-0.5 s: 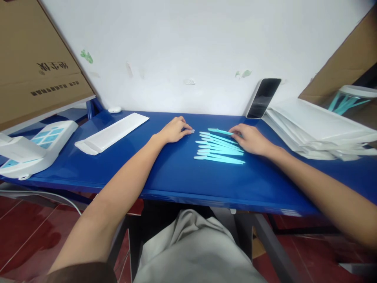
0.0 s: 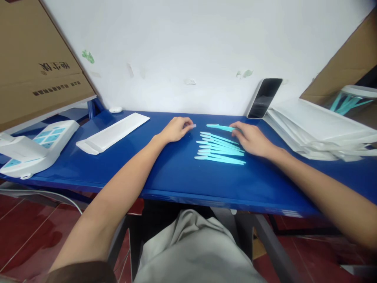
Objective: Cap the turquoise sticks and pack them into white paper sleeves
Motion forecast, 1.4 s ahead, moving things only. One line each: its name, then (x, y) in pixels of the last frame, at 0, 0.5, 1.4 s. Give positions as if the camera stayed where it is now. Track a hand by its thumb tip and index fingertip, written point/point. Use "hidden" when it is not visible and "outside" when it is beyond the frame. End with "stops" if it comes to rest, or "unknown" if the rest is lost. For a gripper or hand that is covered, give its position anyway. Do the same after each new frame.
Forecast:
small clear plastic cap: (193, 126) (202, 124) (204, 123)
left hand: (194, 127)/(194, 128) (204, 125)/(202, 128) (206, 127)/(202, 126)

